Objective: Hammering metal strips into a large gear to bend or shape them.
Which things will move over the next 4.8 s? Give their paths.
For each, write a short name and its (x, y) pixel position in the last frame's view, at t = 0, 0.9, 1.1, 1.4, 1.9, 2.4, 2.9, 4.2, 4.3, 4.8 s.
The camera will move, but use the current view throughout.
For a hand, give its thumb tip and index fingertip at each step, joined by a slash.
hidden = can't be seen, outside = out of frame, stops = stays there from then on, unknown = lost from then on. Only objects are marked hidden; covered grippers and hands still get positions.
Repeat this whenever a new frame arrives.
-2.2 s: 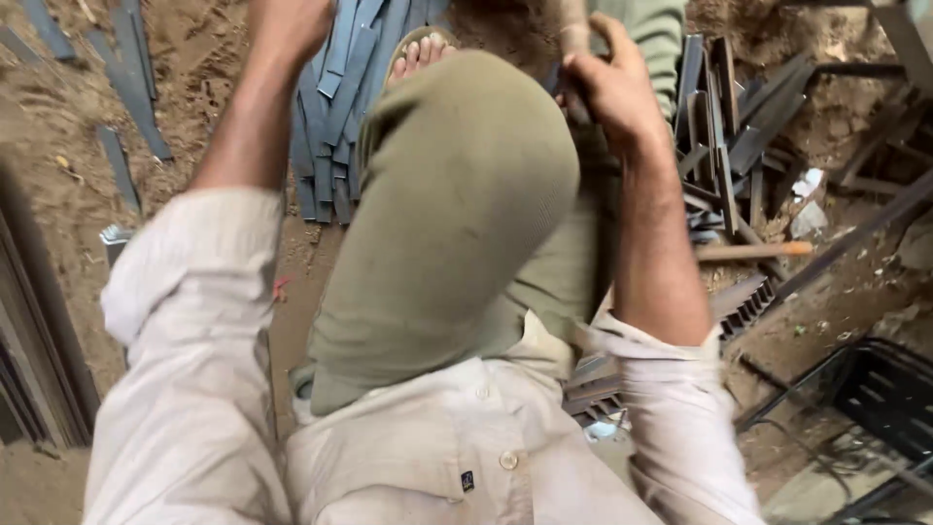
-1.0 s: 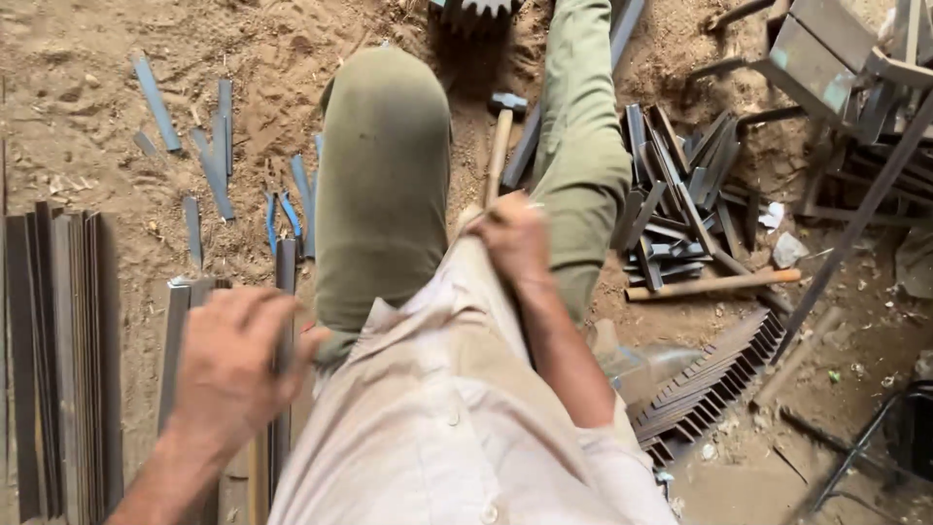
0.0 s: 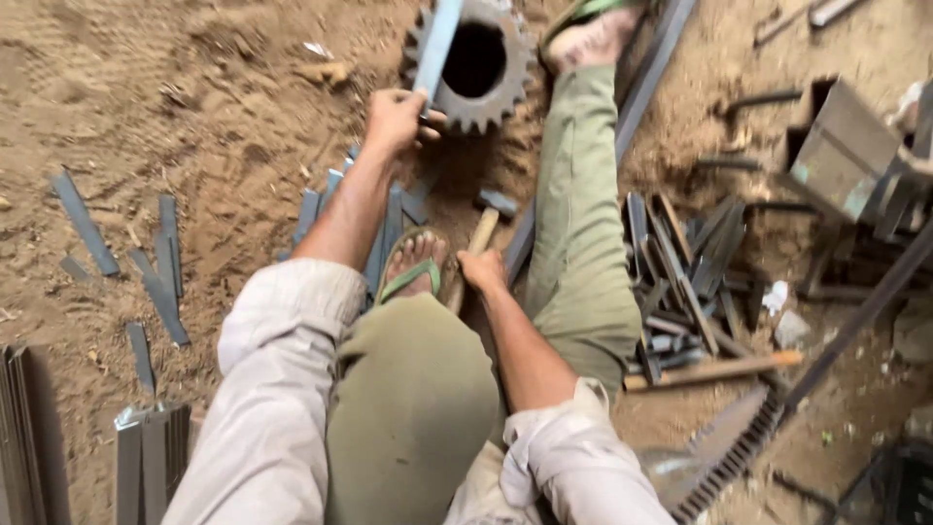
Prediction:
wooden-handled hammer: (480, 241) (597, 280) (457, 114) (552, 172) (518, 165) (518, 177) (515, 178) (515, 87) (614, 119) (529, 138)
flat blue-grey metal strip: (436, 51) (461, 54) (462, 58) (457, 71) (457, 75) (465, 55) (475, 53) (453, 76) (451, 73) (440, 84)
left hand: (428, 90)/(433, 105) (444, 94)/(439, 110) (444, 99)/(437, 111) (440, 112)/(435, 132) (450, 113)/(450, 137) (460, 91)/(462, 110) (485, 83)/(480, 94) (439, 120)/(440, 155) (437, 122)/(439, 157) (433, 129)/(423, 150)
right hand: (464, 254)/(491, 252) (516, 235)/(538, 188) (484, 180)/(492, 175) (495, 181)/(504, 170) (518, 211)/(534, 205) (510, 220)/(520, 221) (504, 224)/(516, 224) (497, 189)/(511, 184) (517, 196)/(524, 191) (517, 220)/(536, 196)

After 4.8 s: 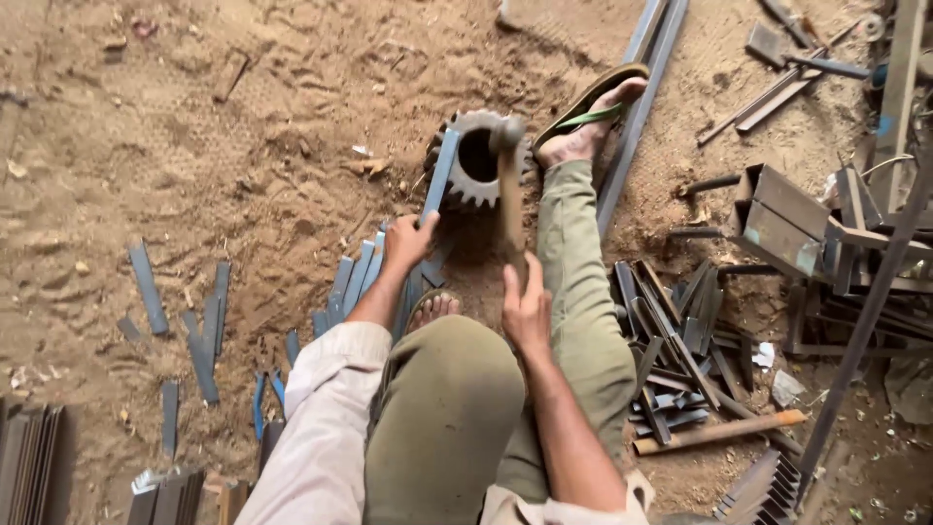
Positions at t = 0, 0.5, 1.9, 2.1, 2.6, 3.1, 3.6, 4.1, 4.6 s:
wooden-handled hammer: (510, 197) (510, 229) (513, 227) (510, 227) (652, 305) (595, 220) (522, 188) (483, 234) hidden
flat blue-grey metal strip: (439, 178) (406, 172) (483, 145) (487, 142) (493, 145) (485, 154) (468, 157) (375, 281) (291, 393)
left hand: (434, 211)/(426, 229) (419, 222)/(396, 220) (491, 159)/(496, 178) (504, 147)/(504, 168) (480, 194)/(473, 206) (472, 205)/(469, 216) (452, 203)/(447, 212) (327, 369)/(326, 361) (305, 452)/(300, 448)
right hand: (508, 271)/(521, 253) (507, 286)/(520, 272) (505, 281)/(519, 269) (500, 279)/(506, 280) (543, 289)/(549, 277) (551, 288)/(567, 271) (512, 256)/(528, 239) (476, 294)/(497, 290) (493, 265)/(501, 256)

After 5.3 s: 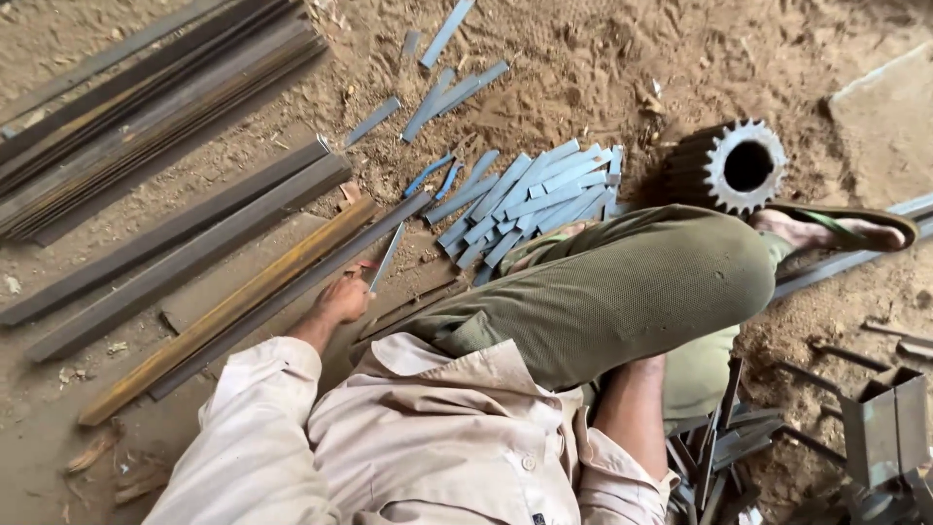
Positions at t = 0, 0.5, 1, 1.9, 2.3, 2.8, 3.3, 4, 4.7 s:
wooden-handled hammer: hidden hidden (641, 209) (630, 248) (643, 253) (611, 263) (607, 269) (603, 269) (599, 266)
flat blue-grey metal strip: (386, 258) (449, 204) (471, 170) stops
flat blue-grey metal strip: (427, 105) (427, 105) (419, 80) (696, 167) (742, 167) (735, 174) (778, 191) (737, 178) (728, 175)
left hand: (372, 294)/(364, 296) (450, 207)/(430, 204) (396, 113)/(391, 112) (652, 194)/(654, 195) (717, 172)/(712, 184) (698, 189)/(700, 188) (759, 185)/(756, 206) (705, 186)/(703, 194) (676, 194)/(670, 191)
right hand: (606, 267)/(595, 241) (600, 277)/(598, 257) (618, 294)/(621, 280) (600, 272)/(615, 267) (621, 276)/(631, 272) (597, 281)/(605, 284) (591, 281)/(583, 283) (582, 287)/(587, 293) (571, 284)/(562, 290)

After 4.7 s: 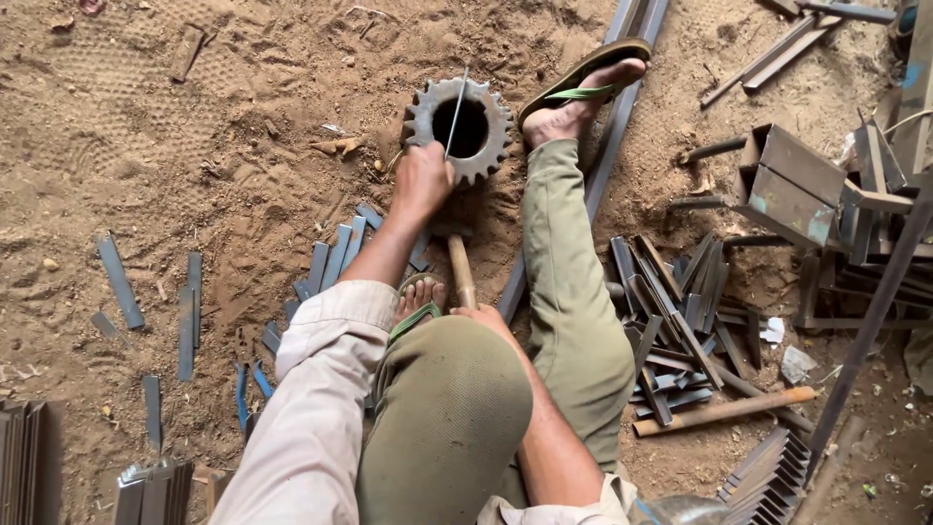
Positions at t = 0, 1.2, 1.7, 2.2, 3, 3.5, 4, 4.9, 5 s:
wooden-handled hammer: (461, 265) (609, 158) (512, 188) (519, 190) (575, 97) (492, 194) (489, 203) (482, 204) (481, 201)
flat blue-grey metal strip: (455, 117) (457, 123) (447, 118) (438, 122) (429, 141) (430, 143) (437, 100) (427, 122) (422, 114)
left hand: (443, 160)/(436, 161) (443, 172)/(440, 180) (447, 141)/(447, 166) (428, 156)/(425, 183) (421, 173)/(424, 200) (427, 173)/(426, 171) (442, 124)/(452, 123) (425, 152)/(417, 146) (426, 143)/(427, 160)
right hand: (456, 310)/(457, 315) (517, 211)/(523, 203) (495, 257)/(516, 247) (495, 257)/(496, 265) (486, 202)/(498, 187) (486, 260)/(505, 264) (478, 264)/(493, 271) (471, 268)/(483, 274) (470, 270)/(484, 276)

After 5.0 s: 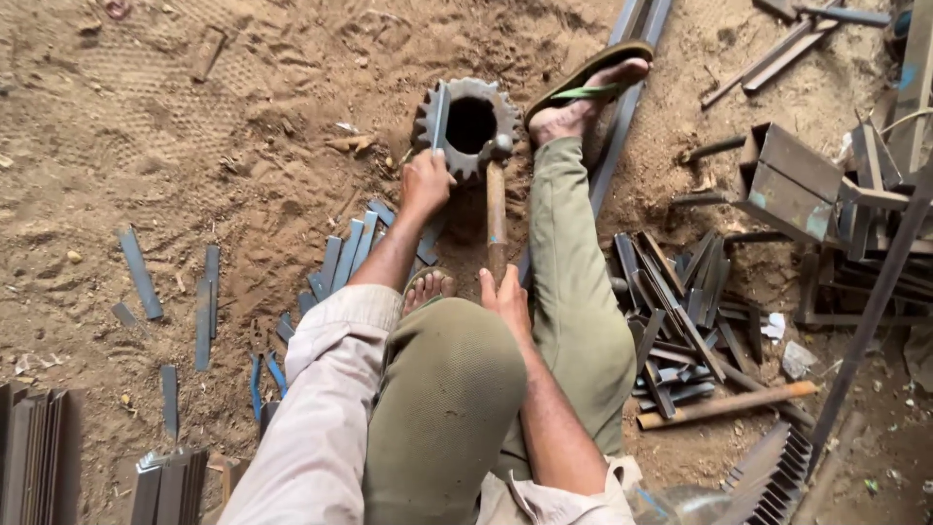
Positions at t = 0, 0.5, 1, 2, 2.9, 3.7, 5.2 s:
wooden-handled hammer: (496, 204) (497, 210) (495, 210) (601, 240) (484, 155) (517, 193) hidden
flat blue-grey metal strip: (439, 121) (455, 120) (442, 138) (442, 133) (443, 163) (480, 107) hidden
left hand: (442, 149)/(443, 165) (457, 129)/(472, 145) (442, 181)/(424, 187) (430, 168)/(437, 199) (431, 197)/(435, 226) (477, 115)/(495, 145) (389, 268)/(376, 279)
right hand: (485, 272)/(498, 278) (484, 273)/(496, 277) (481, 274)/(493, 280) (506, 276)/(506, 275) (488, 213)/(499, 205) (507, 258)/(524, 249) (491, 255)/(505, 259)

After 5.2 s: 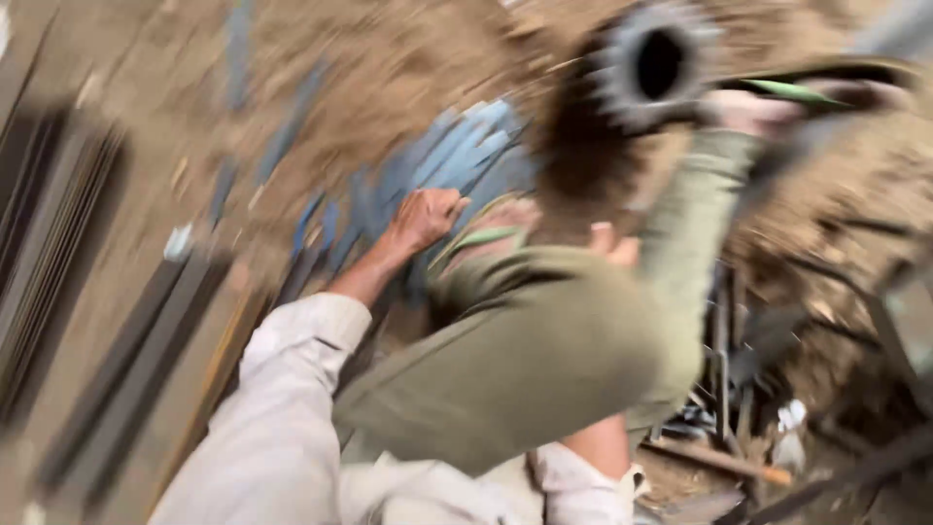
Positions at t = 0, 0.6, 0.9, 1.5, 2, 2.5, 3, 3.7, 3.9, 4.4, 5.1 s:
wooden-handled hammer: hidden (630, 170) (648, 183) (631, 187) (635, 183) (626, 188) (822, 379) (655, 115) (705, 128) (622, 178) (698, 348)
flat blue-grey metal strip: (277, 149) (246, 152) (264, 140) (627, 96) (681, 76) (657, 70) (669, 81) (653, 82) (641, 85) (658, 94) (621, 91)
left hand: (468, 203)/(448, 208) (266, 191)/(244, 183) (269, 183)/(274, 186) (581, 113)/(587, 118) (639, 70)/(640, 89) (585, 118)/(575, 130) (591, 136)/(581, 144) (588, 129)/(576, 141) (574, 136)/(565, 144) (621, 104)/(616, 134) (571, 138)/(557, 159)
right hand: (582, 235)/(590, 244) (584, 220)/(596, 230) (594, 233)/(617, 238) (579, 242)/(589, 252) (579, 238)/(588, 248) (572, 241)/(577, 253) (635, 245)/(638, 252) (610, 198)/(621, 212) (645, 203)/(644, 214) (586, 237)/(589, 251) (626, 271)/(642, 256)

